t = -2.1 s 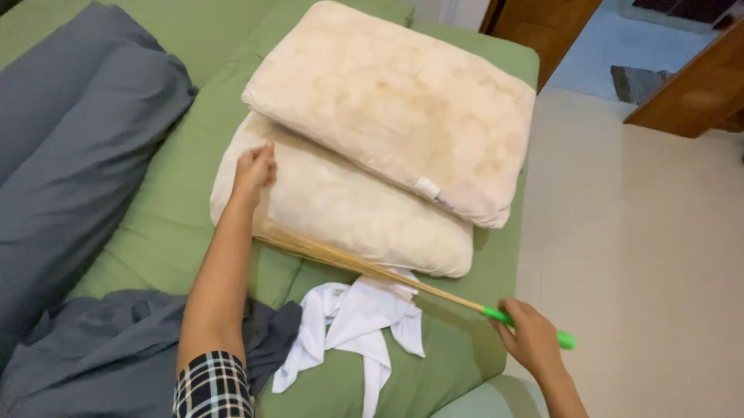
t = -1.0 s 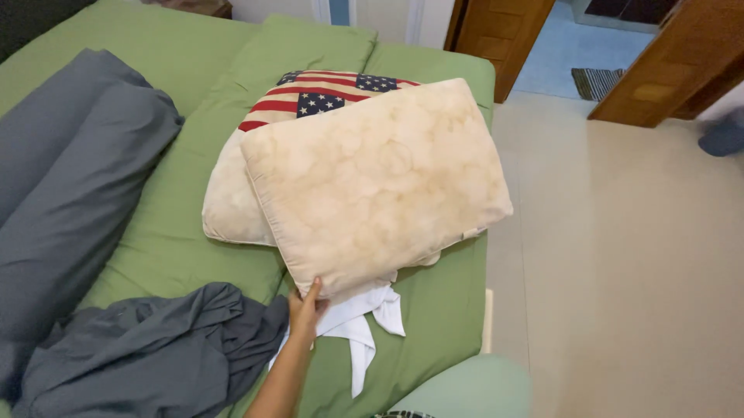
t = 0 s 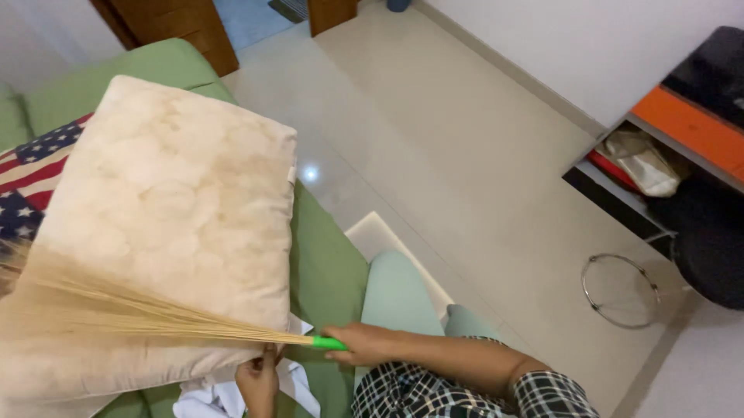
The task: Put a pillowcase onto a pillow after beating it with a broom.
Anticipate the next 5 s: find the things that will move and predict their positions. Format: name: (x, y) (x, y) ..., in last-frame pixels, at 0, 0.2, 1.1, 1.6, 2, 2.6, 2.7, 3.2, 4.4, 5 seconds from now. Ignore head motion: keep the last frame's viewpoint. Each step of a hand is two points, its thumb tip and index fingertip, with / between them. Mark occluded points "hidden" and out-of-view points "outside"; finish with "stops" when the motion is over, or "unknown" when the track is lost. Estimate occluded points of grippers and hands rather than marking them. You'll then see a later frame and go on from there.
straw broom with green handle: (192, 323) (230, 256) (320, 159) (336, 162) (283, 207) (322, 163) (375, 160) (387, 199) (279, 148) (246, 284)
stained cream pillow: (157, 238) (171, 231) (214, 225) (215, 221) (215, 218) (219, 226) (221, 222) (220, 224) (224, 219) (221, 209)
left hand: (267, 346)/(269, 344) (308, 322)/(310, 320) (173, 298)/(131, 295) (171, 306)/(122, 310) (172, 312)/(125, 317) (173, 321)/(127, 325) (172, 322)/(126, 325) (168, 329)/(122, 332) (132, 378)/(137, 362) (64, 367)/(50, 358)
right hand: (330, 358)/(323, 338) (358, 321)/(351, 291) (356, 202)/(370, 208) (368, 210)/(383, 213) (366, 232)/(374, 222) (377, 211)/(390, 210) (387, 192)/(401, 201) (402, 218)/(411, 233) (360, 283)/(367, 284) (366, 325)/(366, 314)

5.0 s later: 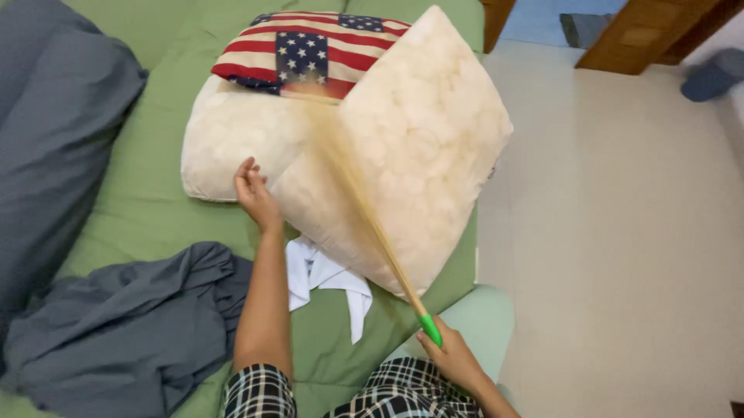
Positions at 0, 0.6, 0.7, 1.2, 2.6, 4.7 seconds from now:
straw broom with green handle: (372, 221) (505, 218) (493, 185) (532, 235) (316, 204) (560, 230)
stained cream pillow: (401, 157) (399, 161) (397, 159) (388, 140) (350, 149) hidden
left hand: (248, 173)/(247, 162) (342, 153)/(310, 144) (347, 141)/(316, 141) (394, 72)/(381, 51) (273, 276)/(267, 264) unknown
right hand: (422, 332)/(427, 324) (471, 268)/(456, 277) (457, 274)/(448, 280) (498, 295)/(482, 298) (398, 291)/(403, 289) (522, 281)/(520, 290)

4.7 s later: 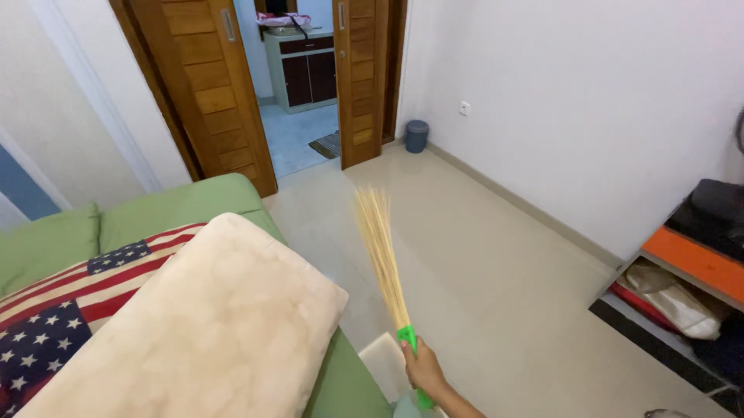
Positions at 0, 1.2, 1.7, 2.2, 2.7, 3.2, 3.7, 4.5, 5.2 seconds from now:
straw broom with green handle: (392, 290) (345, 219) (423, 226) (391, 238) outside (203, 413) outside outside (253, 308)
stained cream pillow: hidden hidden (227, 317) (184, 340) (163, 352) (158, 349) (172, 352) stops
right hand: (400, 347)/(406, 355) (383, 348)/(386, 349) (419, 343)/(418, 347) (414, 332)/(411, 342) outside outside outside (288, 400)/(292, 383) (334, 314)/(339, 307)

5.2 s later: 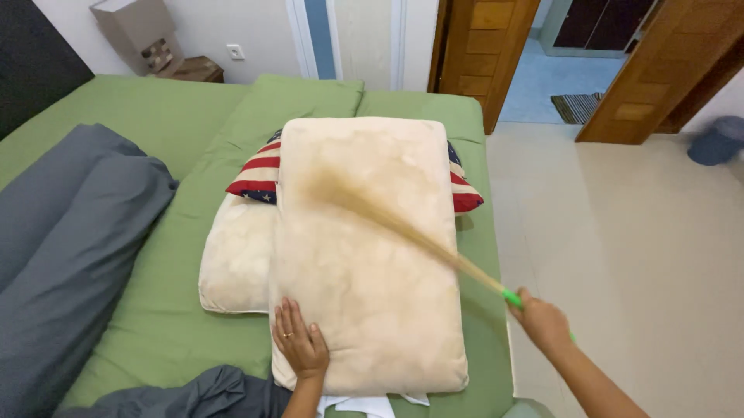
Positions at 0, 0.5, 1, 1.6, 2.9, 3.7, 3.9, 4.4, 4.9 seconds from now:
straw broom with green handle: (436, 248) (399, 283) (393, 287) (339, 353) (512, 234) (273, 309) (279, 223) (578, 219) (531, 241)
stained cream pillow: (367, 250) (373, 249) (367, 256) (355, 255) (354, 258) (349, 259) (353, 257) stops
left hand: (313, 321)/(294, 300) (311, 325)/(292, 303) (303, 326)/(276, 307) (270, 367)/(277, 359) (288, 389)/(294, 388) (288, 401)/(290, 399) (288, 401)/(289, 399) (283, 400)/(284, 398) (283, 395)/(283, 393)
right hand: (509, 305)/(518, 301) (488, 323)/(498, 312) (493, 351)/(505, 346) outside (451, 342)/(445, 347) (341, 362)/(349, 363) (366, 343)/(371, 325) (493, 311)/(490, 313) (501, 378)/(502, 375)

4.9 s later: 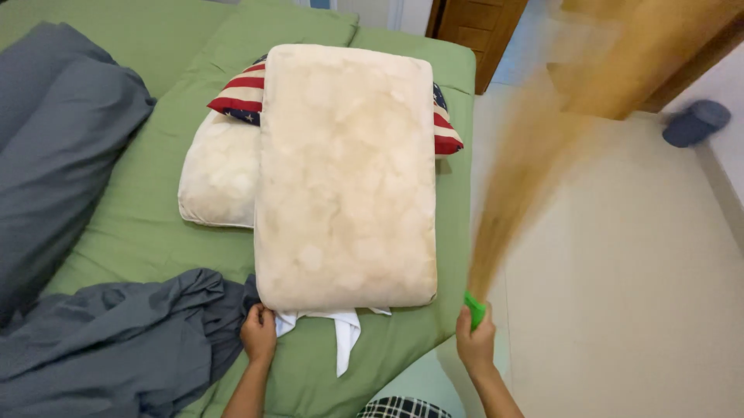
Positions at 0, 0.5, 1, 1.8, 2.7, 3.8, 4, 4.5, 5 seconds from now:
straw broom with green handle: (517, 186) (471, 227) (335, 270) (504, 178) (372, 131) (566, 167) (406, 211) (569, 189) (589, 297)
stained cream pillow: (346, 176) (338, 178) (336, 180) (336, 180) (342, 186) (359, 188) (358, 183) (354, 81) (342, 186)
left hand: (267, 308)/(266, 307) (258, 309)/(262, 308) (172, 356)/(174, 351) (182, 324)/(188, 319) (302, 262)/(275, 240) (305, 218)/(282, 219) (315, 192)/(293, 184) (341, 146)/(343, 136) (348, 294)/(353, 279)
right hand: (467, 305)/(469, 305) (438, 311)/(438, 306) (429, 328)/(434, 320) (487, 267)/(489, 273) (419, 229)/(428, 228) (470, 274)/(468, 274) (428, 288)/(430, 292) (515, 301)/(507, 302) (488, 284)/(483, 292)

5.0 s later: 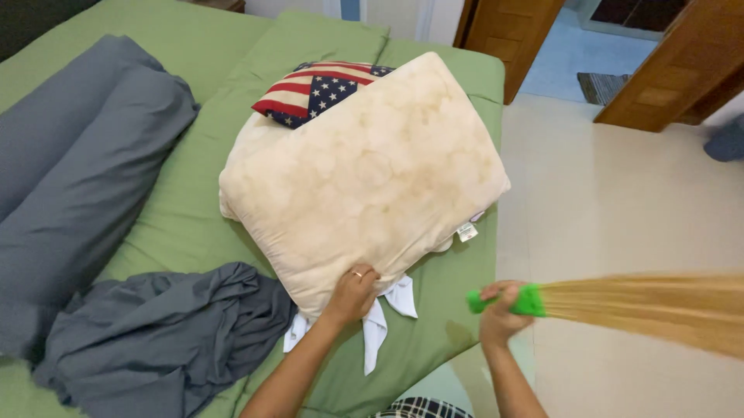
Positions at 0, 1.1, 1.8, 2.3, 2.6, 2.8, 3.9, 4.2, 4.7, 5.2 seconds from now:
straw broom with green handle: (616, 304) (329, 272) (446, 130) (431, 152) (572, 214) (515, 177) (561, 169) (393, 221) (412, 215) (424, 235)
stained cream pillow: (366, 186) (362, 177) (358, 186) (356, 189) (357, 184) (354, 188) (355, 183) (376, 185) (362, 183) (347, 191)
left hand: (368, 292)/(373, 278) (312, 319)/(306, 310) (306, 263)/(283, 242) (303, 266)/(280, 244) (303, 266)/(280, 244) (303, 267)/(280, 245) (248, 160)/(244, 158) (276, 172)/(274, 173) (256, 183)/(256, 183) (284, 235)/(236, 235)
right hand: (510, 288)/(504, 296) (382, 331)/(385, 336) (477, 240)/(486, 239) (473, 247)/(475, 257) (506, 267)/(497, 262) (517, 259)/(511, 269) (527, 287)/(509, 293) (468, 315)/(456, 322) (429, 303)/(429, 314) (447, 296)/(440, 307)

